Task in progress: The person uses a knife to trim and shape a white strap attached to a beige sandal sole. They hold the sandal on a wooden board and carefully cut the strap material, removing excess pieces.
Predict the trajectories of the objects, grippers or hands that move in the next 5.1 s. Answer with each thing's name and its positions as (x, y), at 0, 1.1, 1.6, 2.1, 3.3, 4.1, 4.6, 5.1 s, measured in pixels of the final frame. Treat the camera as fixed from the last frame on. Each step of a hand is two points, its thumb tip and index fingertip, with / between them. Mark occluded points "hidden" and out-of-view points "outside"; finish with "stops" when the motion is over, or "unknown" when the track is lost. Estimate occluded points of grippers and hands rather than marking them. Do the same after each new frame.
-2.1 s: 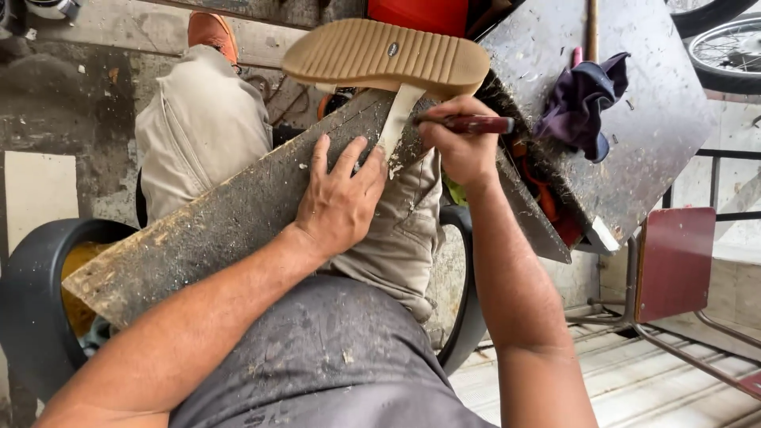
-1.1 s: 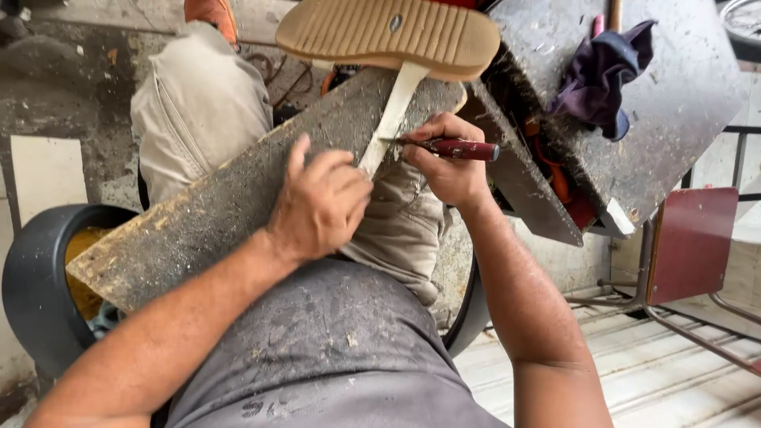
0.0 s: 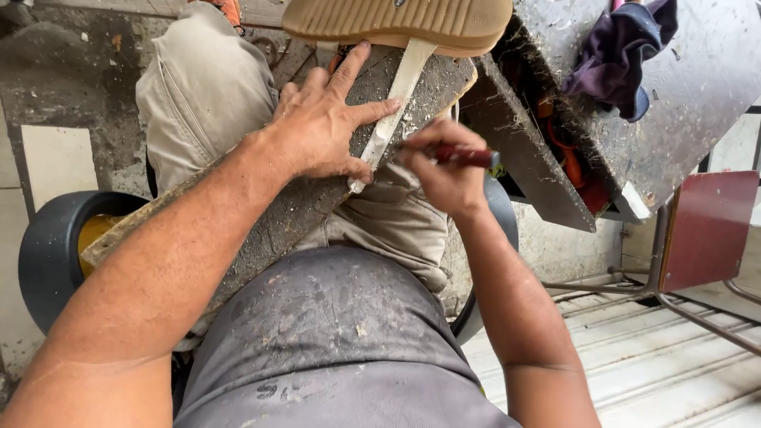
knife with dark red handle: (453, 155) (426, 192) (447, 164) (459, 139) (459, 145) (455, 131) (465, 100) (454, 123)
left hand: (367, 183)/(398, 107) (359, 187)/(397, 110) (361, 187)/(397, 104) (363, 189)/(398, 104) (362, 189)/(395, 92) (388, 141)/(401, 78) (388, 143)/(403, 74) (384, 151)/(402, 75)
right hand: (399, 154)/(406, 152) (391, 173)/(394, 175) (406, 141)/(410, 140) (415, 128)/(416, 138) (419, 130)/(419, 138) (410, 131)/(416, 118) (422, 109)/(428, 101) (417, 131)/(424, 122)

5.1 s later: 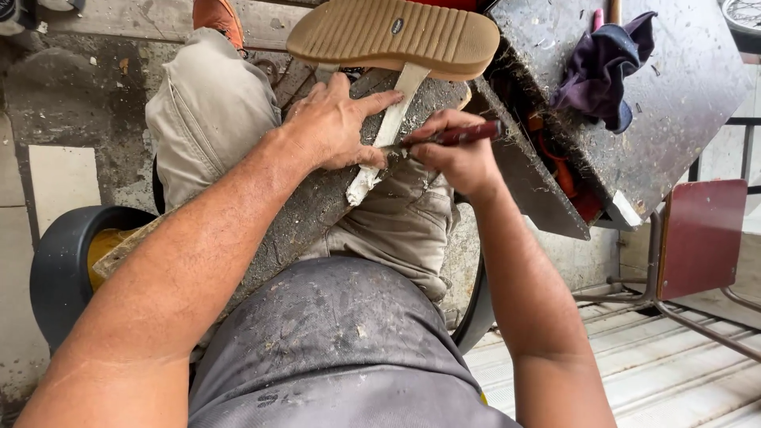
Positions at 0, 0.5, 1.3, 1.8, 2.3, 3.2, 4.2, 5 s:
knife with dark red handle: (452, 137) (444, 159) (447, 163) (429, 191) (438, 159) (427, 183) (464, 117) (450, 116)
left hand: (386, 165)/(401, 93) (380, 177)/(403, 92) (376, 188)/(404, 96) (366, 197)/(403, 96) (367, 201)/(404, 96) (367, 203)/(405, 96) (367, 200)/(396, 78) (367, 206)/(383, 71)
right hand: (417, 145)/(423, 137) (411, 152)/(414, 145) (406, 165)/(410, 159) (395, 172)/(400, 170) (403, 159)/(411, 153) (396, 171)/(400, 165) (422, 124)/(427, 116) (413, 114)/(415, 101)

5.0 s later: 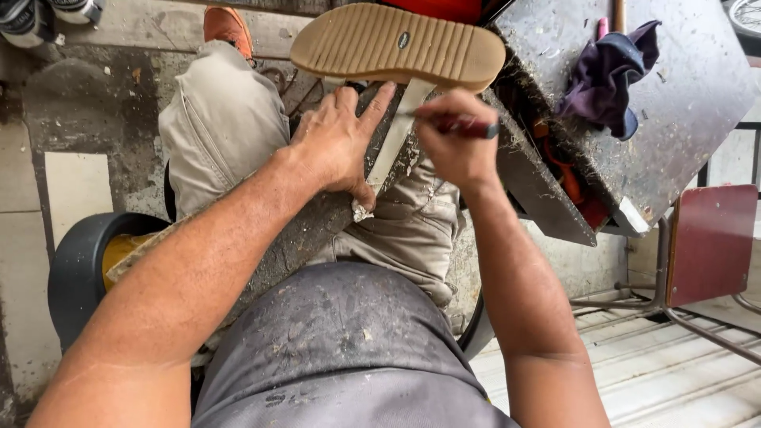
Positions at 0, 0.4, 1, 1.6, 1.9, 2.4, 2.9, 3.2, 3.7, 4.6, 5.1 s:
beige sandal with white strap: (397, 48) (399, 46) (391, 47) (385, 50) (382, 58) (379, 55) (376, 55) (373, 53) (377, 57) stops
knife with dark red handle: (455, 124) (485, 120) (486, 89) (463, 88) (479, 91) (459, 86) (448, 83) (450, 78) (459, 125) (469, 109) (465, 119)
left hand: (373, 213)/(389, 80) (371, 204)/(394, 124) (416, 111)/(405, 110) (401, 123)/(402, 132) (400, 125)/(402, 133) (404, 122)/(404, 120) (416, 121)/(408, 93) (413, 121)/(407, 93) (410, 126)/(409, 109) (401, 132)/(401, 135) (402, 134)/(400, 137)
right hand: (418, 122)/(420, 109) (444, 97)/(450, 89) (440, 81)/(452, 69) (432, 92)/(432, 82) (436, 102)/(439, 93) (425, 103)/(426, 93) (416, 94)/(420, 91) (422, 96)/(423, 89) (424, 118)/(418, 114) (429, 118)/(432, 115) (431, 114)/(431, 112)

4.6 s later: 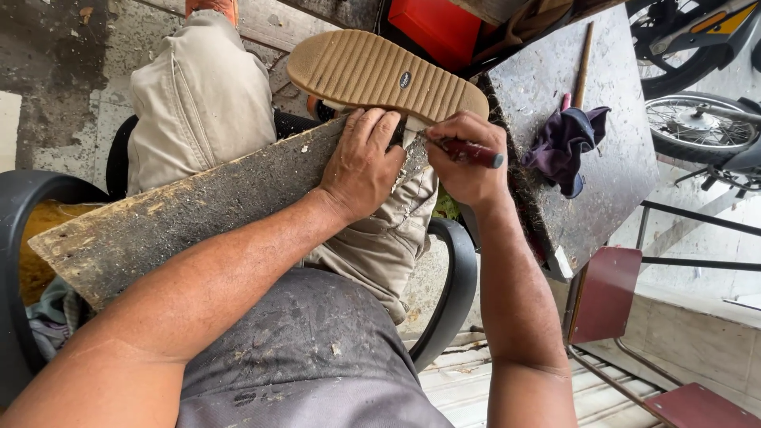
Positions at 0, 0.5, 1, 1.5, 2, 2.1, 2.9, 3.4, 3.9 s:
beige sandal with white strap: (388, 78) (388, 81) (389, 78) (387, 83) (385, 85) (383, 86) (379, 98) stops
knife with dark red handle: (463, 149) (456, 157) (458, 151) (454, 158) (444, 150) (428, 153) (442, 206) (455, 214) (453, 204)
left hand: (391, 154)/(391, 156) (392, 155)/(389, 158) (392, 150)/(386, 159) (365, 175)/(364, 179) (376, 184)/(375, 181) (376, 183)/(376, 181) (341, 199)/(357, 164) (341, 181)/(363, 175) (363, 149)/(384, 139)
right hand: (424, 147)/(429, 145) (426, 144)/(428, 142) (421, 148)/(425, 142) (411, 158)/(411, 150) (409, 151)/(411, 140) (403, 160)/(402, 147) (411, 190)/(423, 183) (421, 197)/(437, 195) (420, 184)/(437, 177)

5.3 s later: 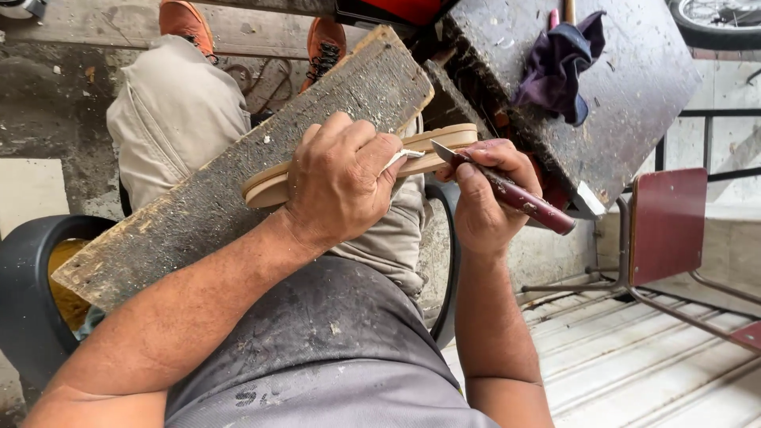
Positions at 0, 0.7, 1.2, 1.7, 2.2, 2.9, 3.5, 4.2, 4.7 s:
beige sandal with white strap: (369, 163) (383, 124) (370, 106) (373, 107) (379, 115) (378, 119) (378, 121) (375, 123) (337, 106)
knife with dark red handle: (505, 189) (457, 184) (452, 167) (461, 155) (461, 162) (481, 169) (495, 175) (487, 164) (442, 180)
left hand: (405, 154)/(394, 153) (370, 141)/(363, 143) (355, 135)/(353, 134) (356, 142)/(358, 144) (360, 150)/(371, 150) (363, 159)/(369, 169) (365, 157)/(366, 172) (350, 156)/(349, 175) (355, 160)/(351, 170)
right hand: (462, 165)/(477, 159) (410, 154)/(425, 153) (400, 140)/(411, 141) (408, 133)/(422, 133) (408, 142)/(419, 139) (406, 158)/(416, 158) (442, 134)/(448, 145) (456, 164)/(439, 162) (414, 171)/(406, 167)

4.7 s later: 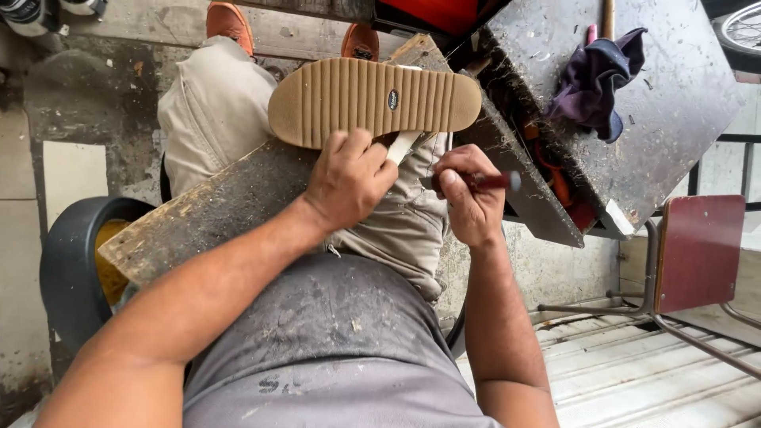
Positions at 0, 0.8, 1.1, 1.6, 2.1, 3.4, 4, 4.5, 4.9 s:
knife with dark red handle: (473, 182) (435, 209) (431, 202) (402, 235) (369, 241) (391, 236) (380, 242) (424, 207) (375, 254)
left hand: (387, 157)/(382, 166) (340, 189)/(336, 196) (335, 204)/(332, 203) (312, 214)/(291, 224) (306, 215)/(290, 227) (306, 214)/(286, 228) (302, 213)/(286, 228) (301, 214)/(286, 229) (296, 215)/(287, 225)
right hand: (446, 170)/(437, 167) (389, 192)/(392, 188) (392, 193)/(390, 188) (353, 222)/(352, 220) (339, 229)/(341, 225) (354, 218)/(353, 216) (365, 212)/(363, 217) (385, 184)/(385, 183) (351, 220)/(347, 225)

